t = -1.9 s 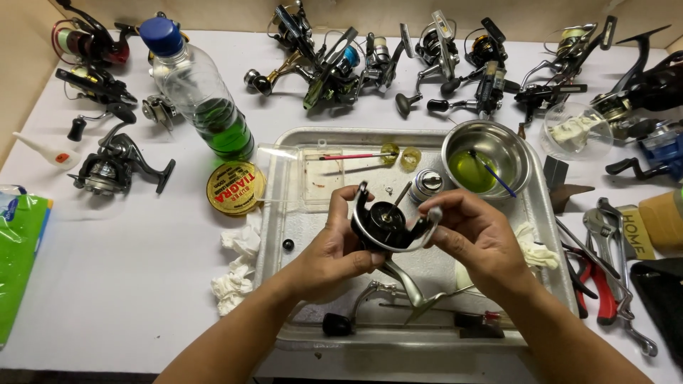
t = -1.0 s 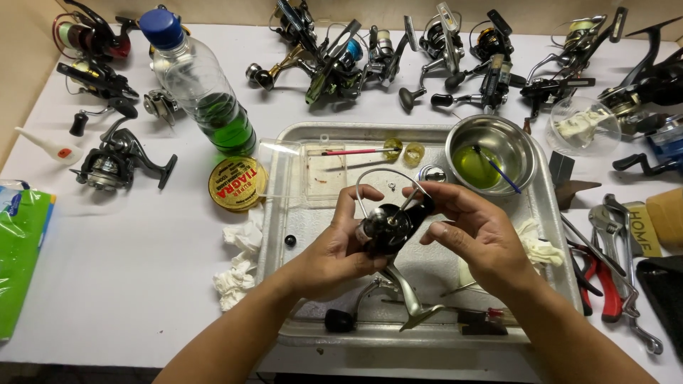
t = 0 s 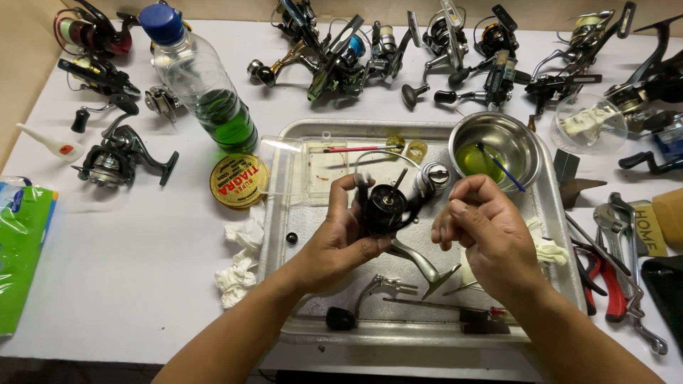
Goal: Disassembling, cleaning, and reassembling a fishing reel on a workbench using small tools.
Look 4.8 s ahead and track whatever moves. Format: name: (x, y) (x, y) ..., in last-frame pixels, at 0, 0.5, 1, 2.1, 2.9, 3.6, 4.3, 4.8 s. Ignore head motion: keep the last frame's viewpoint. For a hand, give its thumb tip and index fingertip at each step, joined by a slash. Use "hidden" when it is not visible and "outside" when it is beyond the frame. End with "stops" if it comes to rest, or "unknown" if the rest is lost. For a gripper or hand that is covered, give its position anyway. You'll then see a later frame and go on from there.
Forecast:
black spinning reel with silver foot: (384, 211) (386, 212) (389, 216) (392, 225) (393, 224) (394, 224) (405, 244) (392, 226)
left hand: (387, 243)/(374, 186) (390, 249)/(379, 191) (387, 252)/(378, 193) (393, 256)/(386, 198) (390, 256)/(385, 194) (391, 256)/(383, 194) (395, 276)/(404, 202) (389, 259)/(384, 182)
right hand: (457, 204)/(455, 196) (455, 202)/(453, 192) (449, 209)/(431, 183) (452, 212)/(431, 173) (440, 239)/(418, 182) (432, 244)/(409, 200) (423, 259)/(410, 204) (445, 223)/(447, 222)

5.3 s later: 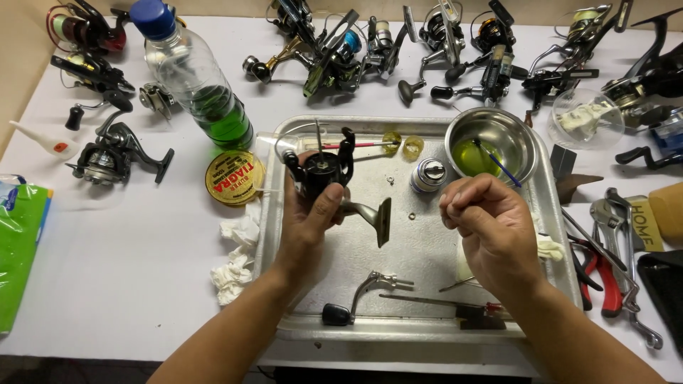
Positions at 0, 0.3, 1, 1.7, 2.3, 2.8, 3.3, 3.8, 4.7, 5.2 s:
black spinning reel with silver foot: (322, 177) (289, 165) (286, 161) (326, 179) (322, 180) (347, 195) (367, 219) (368, 213) (383, 236) (381, 239)
small brass nut: (412, 217) (412, 217) (412, 217) (412, 217) (412, 217) (412, 217) (424, 213) (438, 208) (414, 235) hidden
left hand: (334, 186)/(324, 157) (302, 173)/(289, 151) (311, 178)/(283, 148) (344, 201)/(331, 164) (335, 199)/(322, 159) (354, 222)/(355, 183) (371, 246)/(377, 210) (376, 234)/(375, 207) (382, 262)/(392, 230) (382, 264)/(392, 233)
right hand: (452, 210)/(460, 206) (459, 202)/(469, 203) (460, 200)/(463, 204) (458, 202)/(458, 203) (441, 191)/(440, 188) (417, 223)/(411, 210) (419, 225)/(430, 228) (441, 213)/(443, 205) (411, 236)/(416, 229) (407, 238)/(409, 228)

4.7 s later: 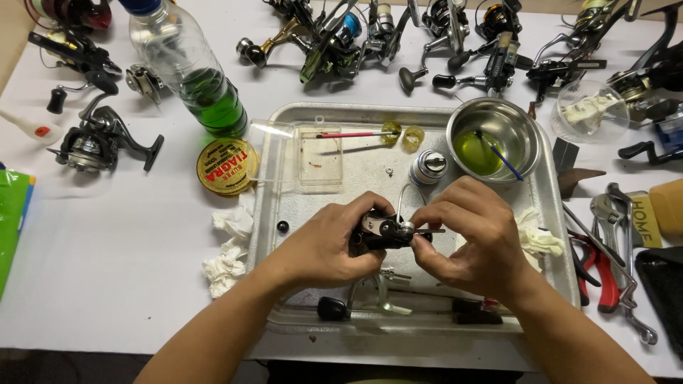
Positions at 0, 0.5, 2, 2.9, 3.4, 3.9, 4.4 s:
left hand: (381, 259)/(392, 225) (381, 260)/(391, 228) (378, 260)/(390, 229) (377, 260)/(388, 227) (380, 258)/(388, 227) (379, 255)/(388, 224) (377, 242)/(382, 213)
right hand: (411, 232)/(417, 224) (407, 233)/(409, 223) (399, 235)/(411, 227) (398, 242)/(410, 218) (403, 237)/(408, 219) (403, 234)/(410, 215) (438, 213)/(443, 192)

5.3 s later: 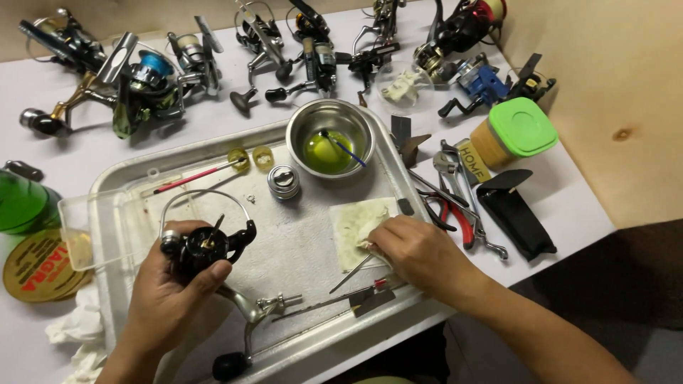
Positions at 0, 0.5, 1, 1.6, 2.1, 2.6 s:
black spinning reel with silver foot: (206, 251) (213, 256) (195, 267) (188, 269) (195, 278) (218, 293)
small brass nut: (208, 244) (204, 252) (198, 263) hidden hidden hidden
silver offset ring wrench: (439, 190) (439, 190) (439, 198) (281, 305) (276, 314) (301, 296)
crumpled stained tissue: (374, 237) (360, 234) stops
left hand: (224, 265)/(212, 240) (238, 271)/(218, 240) (223, 284)/(205, 242) (211, 274)/(180, 239) (218, 272)/(178, 254) (246, 319)/(210, 269)
right hand: (366, 246)/(374, 240) (431, 193)/(435, 184) (447, 208)/(435, 213) (294, 311)/(294, 324) (286, 318)/(287, 328) (319, 297)/(321, 310)

